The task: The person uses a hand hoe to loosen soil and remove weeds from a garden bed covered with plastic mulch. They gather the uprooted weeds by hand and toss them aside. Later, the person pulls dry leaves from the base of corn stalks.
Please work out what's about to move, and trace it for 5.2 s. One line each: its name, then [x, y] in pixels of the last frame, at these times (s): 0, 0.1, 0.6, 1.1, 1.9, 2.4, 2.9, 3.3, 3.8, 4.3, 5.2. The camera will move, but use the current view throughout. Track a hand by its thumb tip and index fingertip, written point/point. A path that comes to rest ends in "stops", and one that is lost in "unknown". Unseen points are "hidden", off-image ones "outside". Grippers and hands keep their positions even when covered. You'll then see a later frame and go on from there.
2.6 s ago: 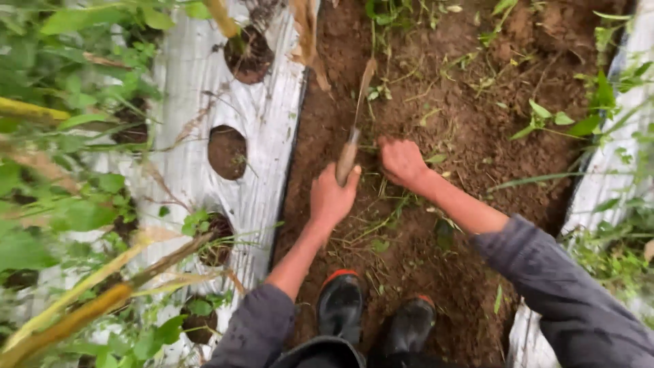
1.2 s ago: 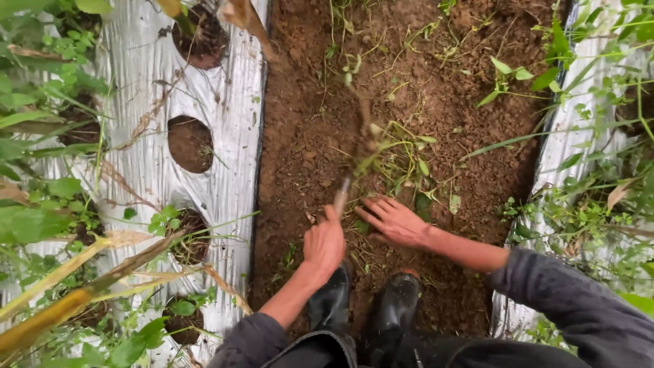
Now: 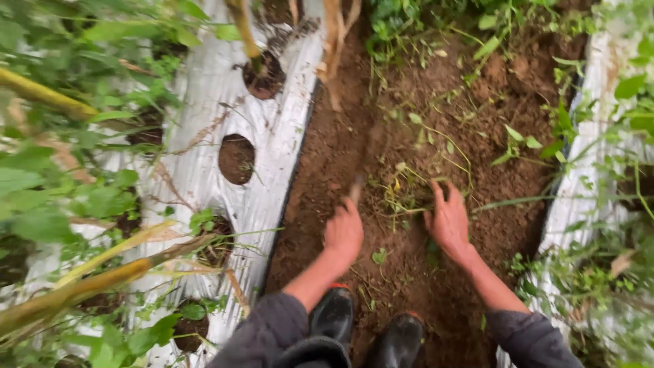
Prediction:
hand hoe with curved blade and wooden handle: [359, 178] [370, 184] [365, 179] [361, 169] [457, 141] [432, 154] hidden hidden hidden hidden hidden
left hand: [347, 214]/[342, 198] [350, 221]/[348, 203] [353, 217]/[350, 197] [351, 215]/[342, 194] [428, 188]/[420, 167] [440, 177]/[418, 162] [527, 244]/[528, 222] outside outside outside outside
right hand: [427, 214]/[433, 181] [424, 215]/[437, 179] [426, 210]/[441, 185] [425, 224]/[433, 205] [507, 228]/[520, 216] outside outside outside outside outside outside

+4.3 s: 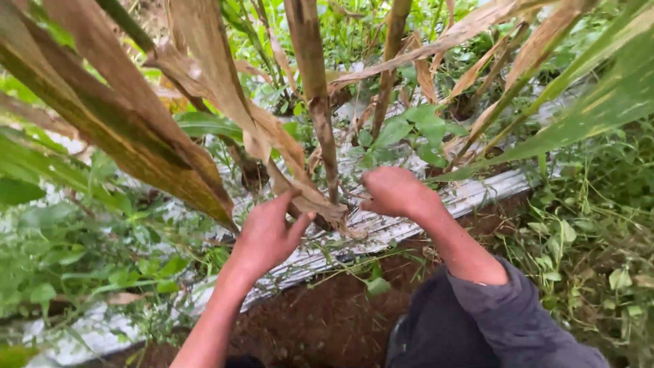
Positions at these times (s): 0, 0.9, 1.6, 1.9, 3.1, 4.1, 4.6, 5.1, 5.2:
long dry tan corn leaf: [261, 143] [252, 161] [256, 177] [253, 165] [271, 163] [271, 151] [278, 160] stops
left hand: [308, 217]/[301, 192] [314, 171]/[295, 143] [311, 162]/[304, 143] [311, 162]/[310, 151] [328, 227]/[333, 224] [337, 207]/[338, 211] [350, 249]/[342, 249] [347, 280]/[348, 271] [348, 284]/[345, 272]
right hand: [360, 213]/[373, 199] [340, 188]/[335, 181] [368, 157]/[362, 161] [373, 147]/[371, 143] [337, 197]/[337, 187] [352, 228]/[353, 227] [352, 278]/[347, 277] [347, 269]/[355, 265] [344, 254]/[354, 249]

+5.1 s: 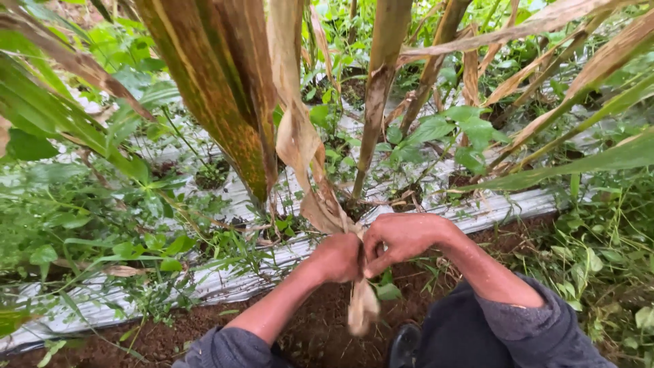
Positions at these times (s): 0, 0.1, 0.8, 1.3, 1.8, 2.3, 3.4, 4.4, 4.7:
hand hoe with curved blade and wooden handle: hidden hidden outside outside outside outside outside outside [170, 330]
long dry tan corn leaf: [300, 148] [305, 147] [312, 132] [308, 146] [298, 134] [291, 127] [299, 186] stops
thin strip of dry corn sheath: hidden hidden hidden hidden [368, 165] [386, 163] hidden hidden hidden
left hand: [359, 286]/[360, 276] [359, 290]/[357, 277] [351, 192]/[346, 181] [335, 176]/[333, 164] [342, 174]/[343, 162] [347, 179]/[347, 167] [254, 334]/[260, 276] outside outside
right hand: [366, 275]/[373, 272] [364, 259]/[374, 254] [377, 181]/[382, 172] [362, 179]/[369, 159] [371, 164]/[372, 153] [408, 152]/[408, 150] [394, 164]/[397, 165] [390, 185]/[394, 161] [368, 197]/[366, 179]

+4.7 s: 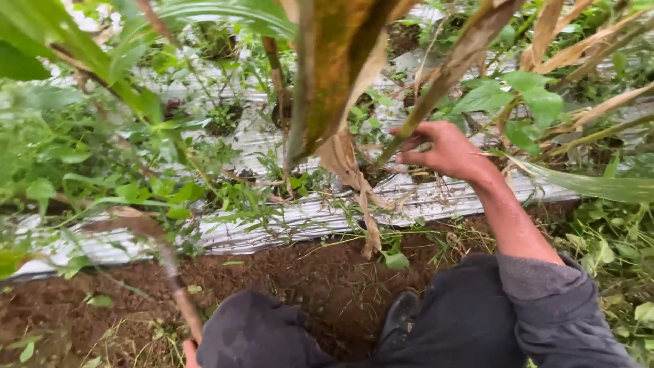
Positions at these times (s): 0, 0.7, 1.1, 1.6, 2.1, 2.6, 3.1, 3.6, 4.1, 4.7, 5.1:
hand hoe with curved blade and wooden handle: [172, 271] [285, 179] [282, 166] [276, 167] [275, 166] [277, 166] [276, 167] [271, 167] [275, 168] stops
broad-leaved green weed plant: [516, 102] [516, 102] [489, 112] [514, 107] [456, 127] [406, 188] [356, 225] [352, 209] stops
left hand: [204, 328]/[192, 333] [256, 232]/[253, 218] [281, 189]/[273, 189] [275, 191]/[263, 184] [275, 189]/[262, 185] [274, 190]/[262, 183] [275, 189]/[265, 181] [272, 188]/[265, 179] [277, 187]/[271, 177] [292, 200]/[280, 181] [288, 198]/[274, 178]
right hand: [397, 163]/[397, 142] [457, 172]/[466, 173] [468, 144]/[464, 131] [485, 156]/[491, 170] [467, 163]/[467, 175] [427, 252]/[441, 254] [372, 281]/[391, 278] [423, 174]/[431, 158] [432, 169]/[442, 176] [470, 168]/[473, 160] [438, 172]/[437, 172]

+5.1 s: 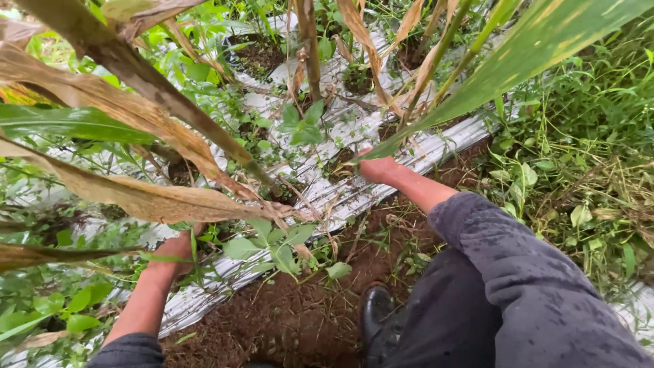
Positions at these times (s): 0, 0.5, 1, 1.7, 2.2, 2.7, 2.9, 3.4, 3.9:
small weed sprig: hidden hidden hidden [382, 138] [367, 219] hidden hidden hidden hidden
right hand: [358, 166]/[356, 166] [348, 271]/[345, 270] [339, 224]/[340, 221] [384, 162]/[389, 152] [361, 212]/[364, 213] [341, 156]/[351, 160] [354, 163]/[353, 153] [365, 154]/[367, 156] [389, 112]/[387, 126]

